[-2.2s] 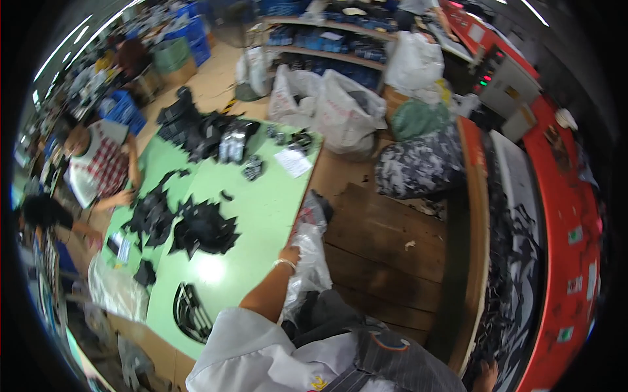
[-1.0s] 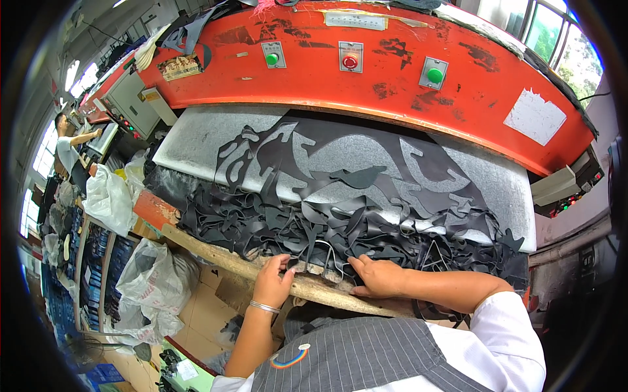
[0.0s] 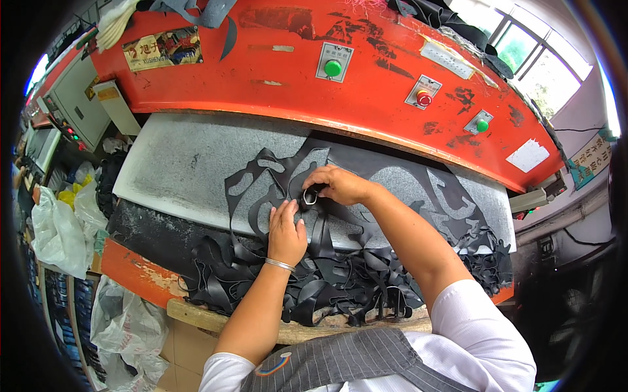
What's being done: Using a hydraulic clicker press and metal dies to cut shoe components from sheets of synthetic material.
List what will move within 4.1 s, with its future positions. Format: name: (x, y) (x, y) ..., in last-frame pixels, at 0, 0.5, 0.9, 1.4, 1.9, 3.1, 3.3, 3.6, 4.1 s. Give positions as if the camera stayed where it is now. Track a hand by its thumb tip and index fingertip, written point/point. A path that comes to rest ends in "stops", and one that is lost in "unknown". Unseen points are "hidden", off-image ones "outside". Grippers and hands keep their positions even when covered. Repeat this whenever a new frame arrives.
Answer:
small curved metal cutting die: (311, 196) (309, 199) (305, 196) (304, 188) (310, 188) (310, 188) (315, 197) (347, 171) (306, 194)
left hand: (298, 221)/(292, 202) (303, 236)/(295, 214) (298, 236)/(292, 215) (293, 227)/(290, 208) (292, 165)/(291, 161) (319, 326)/(309, 324) (317, 265)/(314, 253) (301, 228)/(297, 204) (303, 230)/(291, 203)
right hand: (321, 198)/(305, 184) (320, 201)/(311, 177) (322, 193)/(314, 168) (313, 187)/(306, 167) (494, 141)/(506, 142) (333, 203)/(340, 167) (309, 212)/(315, 172) (339, 178)/(341, 164) (308, 219)/(307, 173)

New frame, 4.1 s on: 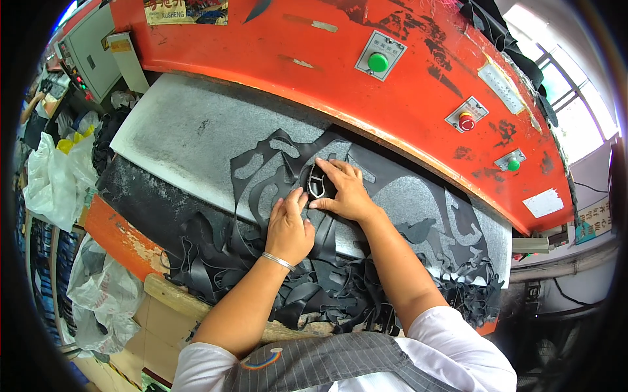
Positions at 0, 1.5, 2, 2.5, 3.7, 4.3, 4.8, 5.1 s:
small curved metal cutting die: (316, 182) hidden (289, 142) (401, 173) (387, 206) (397, 208) (403, 207) (406, 206)
left hand: (305, 220)/(298, 189) (270, 302)/(265, 300) (284, 244)/(286, 233) (325, 206)/(329, 196) (368, 208)/(380, 186) (377, 211)/(389, 188) (291, 78)/(277, 97) (314, 299)/(305, 297)
right hand: (312, 209)/(320, 162) (238, 223)/(244, 196) (264, 154)/(293, 143) (393, 183)/(404, 164) (387, 221)/(396, 204) (394, 221)/(407, 203) (487, 187)/(492, 190) (381, 316)/(385, 300)

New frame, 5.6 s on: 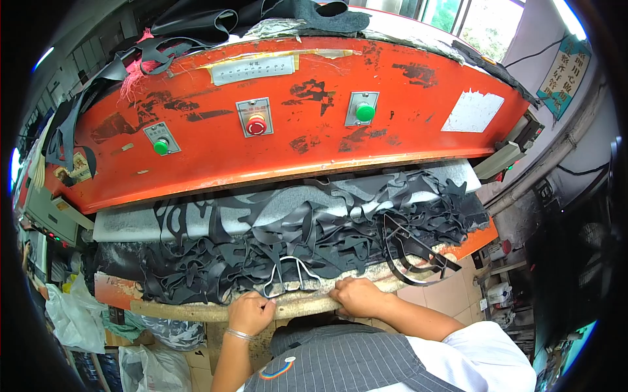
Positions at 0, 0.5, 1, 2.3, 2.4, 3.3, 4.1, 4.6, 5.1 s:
small curved metal cutting die: (322, 180) (316, 189) (289, 176) hidden hidden (285, 174) (243, 204) (228, 202) (228, 202)
left hand: (274, 302)/(268, 306) (304, 217)/(297, 200) (276, 196)/(268, 174) (270, 320)/(266, 318) (268, 316)/(263, 315) (245, 219)/(239, 208) (254, 233)/(249, 215) (231, 216)/(228, 214) (237, 228)/(231, 241)
right hand: (342, 308)/(337, 295) (316, 199)/(323, 183) (300, 188)/(294, 165) (315, 207)/(318, 203) (303, 199)/(307, 194) (297, 176)/(281, 171) (263, 220)/(260, 198) (300, 174)/(315, 143) (401, 144)/(426, 126)

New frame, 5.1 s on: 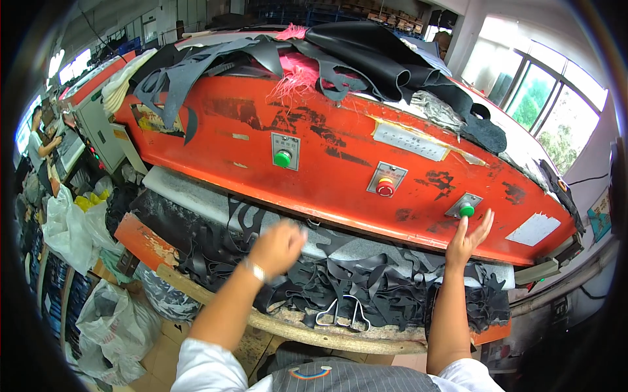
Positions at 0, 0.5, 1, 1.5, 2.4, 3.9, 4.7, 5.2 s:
small curved metal cutting die: (313, 211) (313, 211) (287, 192) (418, 235) (432, 243) (390, 243) (468, 252) (442, 242)
left hand: (306, 235)/(293, 244) (304, 321)/(300, 319) (267, 217)/(264, 187) (262, 215)/(263, 193) (252, 145)/(253, 151) (375, 248)/(383, 226) (436, 283)/(438, 265) unknown
right hand: (465, 219)/(489, 210) (328, 248)/(335, 229) (275, 205)/(288, 189) (413, 249)/(412, 233) (443, 210)/(453, 199) (387, 255)/(393, 238) (466, 257)/(473, 252) (440, 255)/(449, 240)

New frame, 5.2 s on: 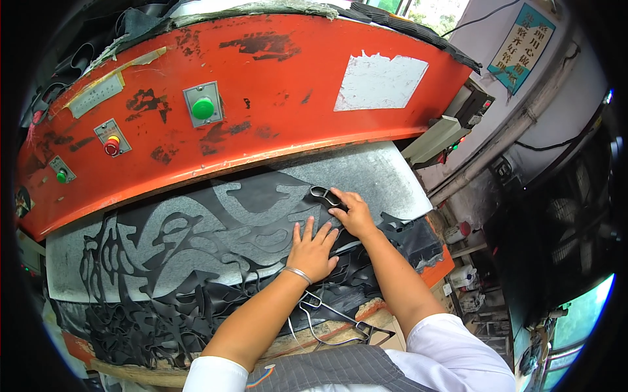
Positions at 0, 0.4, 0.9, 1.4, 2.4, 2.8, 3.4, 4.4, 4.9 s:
small curved metal cutting die: (326, 197) (325, 197) hidden hidden (341, 181) (335, 269) (288, 388) hidden hidden
right hand: (332, 213)/(333, 190) (332, 214)/(338, 185) (208, 162)/(232, 149) (267, 349)/(268, 339) (340, 181)/(345, 180) (335, 292)/(338, 252) outside/(295, 390) (303, 206)/(289, 197) unknown

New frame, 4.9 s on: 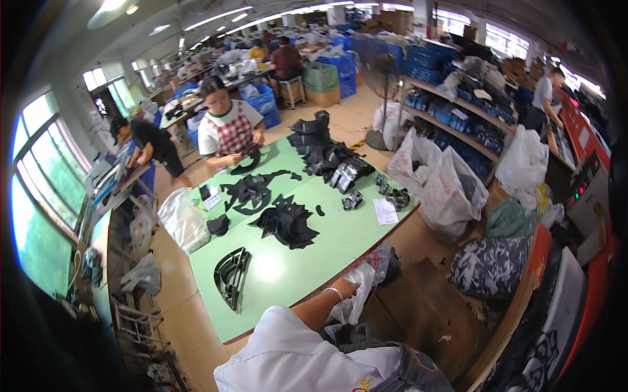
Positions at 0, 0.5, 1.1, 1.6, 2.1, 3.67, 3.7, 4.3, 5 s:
black synthetic sheet with cutouts: (540, 358) (540, 358) (508, 389) outside (503, 388) (505, 376) stops
left hand: (360, 283)/(353, 294) (402, 228)/(399, 228) (541, 321)/(544, 317) (540, 306)/(543, 308) (524, 333)/(533, 336) outside outside outside (501, 380)/(506, 383)

